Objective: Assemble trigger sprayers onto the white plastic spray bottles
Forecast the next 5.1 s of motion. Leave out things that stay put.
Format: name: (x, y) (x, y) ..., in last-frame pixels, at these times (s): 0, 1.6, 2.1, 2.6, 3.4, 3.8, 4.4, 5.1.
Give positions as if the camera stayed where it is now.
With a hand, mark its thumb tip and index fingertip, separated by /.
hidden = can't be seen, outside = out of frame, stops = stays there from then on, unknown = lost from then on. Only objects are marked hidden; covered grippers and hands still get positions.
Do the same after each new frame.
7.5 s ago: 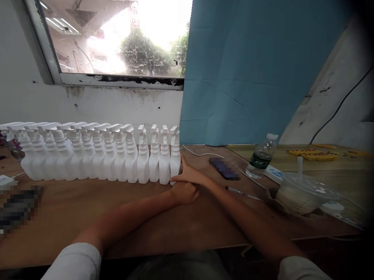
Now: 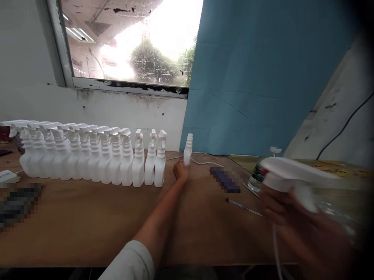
white trigger sprayer head: (295, 177) (183, 182) (180, 184) (179, 184) (184, 190) (180, 187) (180, 186) (188, 182)
pen-like pick tool: (243, 207) (243, 207) hidden hidden (206, 198) (206, 199) (196, 206) (214, 196)
thin translucent dip tube: (276, 253) hidden (230, 203) (222, 196) (203, 180) stops
left hand: (189, 164)/(186, 162) (192, 179)/(186, 179) (184, 171)/(180, 178) (184, 170)/(180, 179) (191, 177)/(184, 185) (188, 173)/(184, 183) (186, 170)/(183, 181) (190, 187)/(186, 172)
right hand: (271, 188)/(265, 184) (189, 184)/(188, 182) (233, 189)/(231, 188) unknown

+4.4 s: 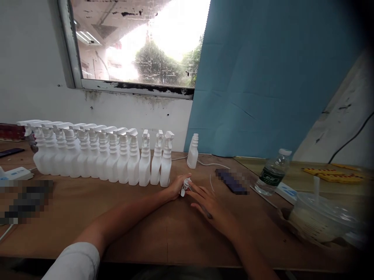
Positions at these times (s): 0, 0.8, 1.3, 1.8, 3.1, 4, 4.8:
white plastic spray bottle: (165, 167) (165, 167) (165, 167) (165, 167) (208, 177) (203, 176) (195, 163)
white trigger sprayer head: (185, 186) (193, 182) (199, 183) hidden (212, 188) stops
white trigger sprayer head: (169, 136) (169, 136) (169, 136) (169, 135) hidden (313, 128) (250, 132)
pen-like pick tool: (202, 207) (220, 197) (224, 192) (178, 145) hidden (317, 143) (264, 135)
thin translucent dip tube: hidden hidden hidden hidden hidden (250, 158) (246, 166)
left hand: (192, 171)/(188, 181) (196, 188)/(191, 173) (204, 188)/(199, 178) (205, 186)/(203, 181) (194, 173)/(196, 172) (183, 165)/(186, 167) (184, 168)/(188, 167)
right hand: (193, 203)/(184, 191) (210, 194)/(206, 190) (214, 187)/(210, 186) (168, 150)/(170, 143) unknown

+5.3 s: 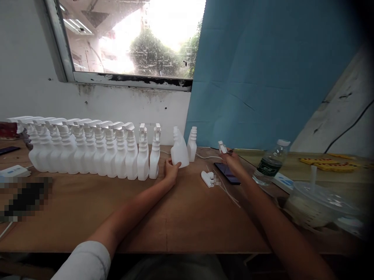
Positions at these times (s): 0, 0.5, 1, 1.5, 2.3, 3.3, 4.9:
white plastic spray bottle: (179, 150) (186, 146) stops
white trigger sprayer head: (223, 148) (227, 145) (199, 160) (183, 170) (183, 172) (183, 173) (192, 171)
pen-like pick tool: hidden hidden hidden (206, 167) (204, 175) (205, 173) (215, 167)
left hand: (176, 158)/(174, 157) (183, 153)/(179, 151) (185, 157)/(186, 160) (184, 160)/(187, 171) (184, 160)/(184, 170) (184, 162)/(183, 171) (194, 176)/(194, 169)
right hand: (221, 150)/(221, 148) (226, 147)/(227, 150) (204, 158)/(208, 167) (210, 152)/(198, 164) (195, 175)/(195, 177) (195, 172)/(195, 178) (206, 164)/(201, 166)

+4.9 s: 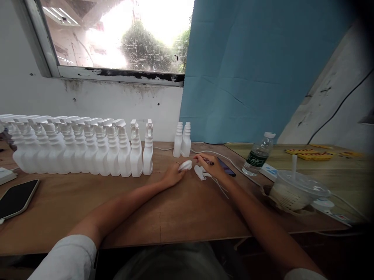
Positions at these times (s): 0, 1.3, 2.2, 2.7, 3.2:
white plastic spray bottle: (148, 156) (147, 156) (190, 155) (190, 156) (188, 157)
white trigger sprayer head: (149, 124) (149, 124) (228, 136) (230, 135) (251, 132)
pen-like pick tool: (206, 160) hidden (229, 144) (229, 145) hidden
left hand: (187, 170)/(187, 163) (178, 164)/(176, 162) (175, 154)/(175, 156) (175, 153)/(177, 158) (171, 151)/(176, 153)
right hand: (198, 158)/(194, 160) (148, 136)/(151, 134) (217, 139)/(217, 137) (217, 141)/(214, 137) (240, 135)/(238, 128)

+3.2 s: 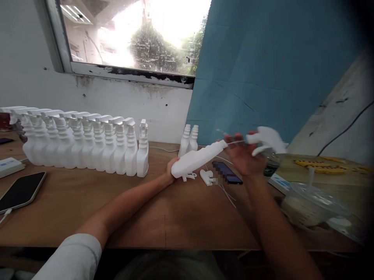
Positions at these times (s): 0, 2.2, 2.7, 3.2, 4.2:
white plastic spray bottle: (195, 161) (180, 142) stops
white trigger sprayer head: (268, 141) hidden (182, 168) (183, 170) (179, 163)
pen-like pick tool: hidden (209, 164) (202, 168) (204, 165) (199, 172)
thin translucent dip tube: (235, 142) (201, 165) (224, 182) stops
right hand: (256, 142)/(253, 135) (204, 154)/(198, 161) (193, 162)/(197, 171) (194, 161)/(199, 166) (190, 168)/(184, 165)

